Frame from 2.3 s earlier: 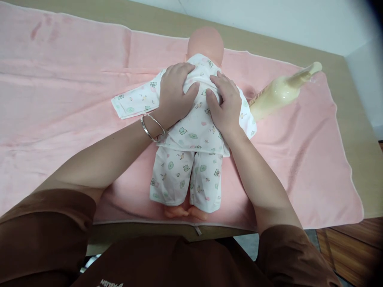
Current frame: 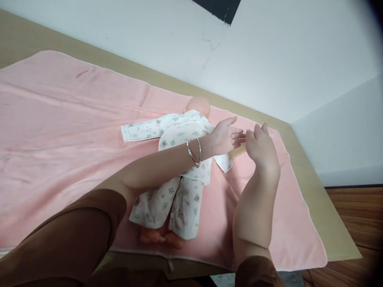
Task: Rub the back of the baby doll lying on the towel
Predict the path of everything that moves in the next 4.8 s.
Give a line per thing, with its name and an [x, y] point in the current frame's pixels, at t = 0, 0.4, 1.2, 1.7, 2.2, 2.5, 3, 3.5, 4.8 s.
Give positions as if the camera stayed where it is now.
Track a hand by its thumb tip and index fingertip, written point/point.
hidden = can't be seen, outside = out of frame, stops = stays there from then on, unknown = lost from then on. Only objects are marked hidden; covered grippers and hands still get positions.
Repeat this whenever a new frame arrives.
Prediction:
left hand: [239, 116]/[249, 128] [236, 127]/[252, 142] unknown
right hand: [249, 130]/[249, 126] [241, 129]/[252, 122] [178, 193]/[213, 125] [179, 156]/[173, 125] [189, 138]/[200, 126] [182, 142]/[178, 133] [191, 138]/[200, 126] [190, 137]/[196, 123] [198, 133]/[199, 126]

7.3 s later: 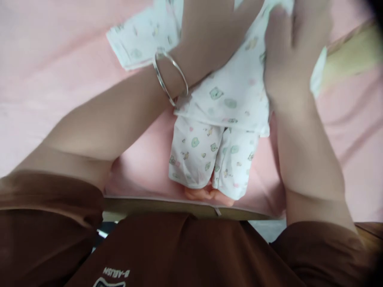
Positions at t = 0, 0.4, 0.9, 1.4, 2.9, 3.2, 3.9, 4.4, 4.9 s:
baby doll in white patterned pajamas: [231, 94] [231, 96] [233, 105] [229, 110] [225, 105] [227, 105] [228, 103] [228, 103] [231, 103]

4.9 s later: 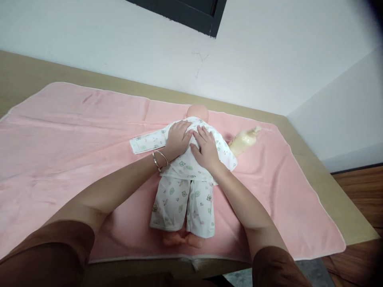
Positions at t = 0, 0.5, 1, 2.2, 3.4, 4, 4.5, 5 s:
baby doll in white patterned pajamas: [188, 167] [189, 169] [187, 172] [182, 177] [182, 177] [182, 177] [185, 172] [187, 172]
left hand: [191, 129]/[192, 124] [183, 142]/[183, 131] [176, 149]/[178, 137] [204, 143]/[216, 149] [172, 136]/[221, 148] unknown
right hand: [192, 144]/[191, 132] [206, 150]/[204, 138] [210, 150]/[206, 139] [250, 127]/[245, 124] [131, 275]/[125, 220] unknown

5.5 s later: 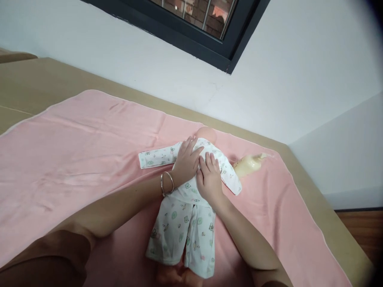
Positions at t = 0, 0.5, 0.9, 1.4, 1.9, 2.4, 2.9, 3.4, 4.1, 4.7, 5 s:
right hand: [200, 169]/[200, 156] [204, 161]/[207, 150] [206, 158]/[211, 147] [208, 160]/[208, 152] [210, 158]/[208, 152] [211, 158]/[208, 148] stops

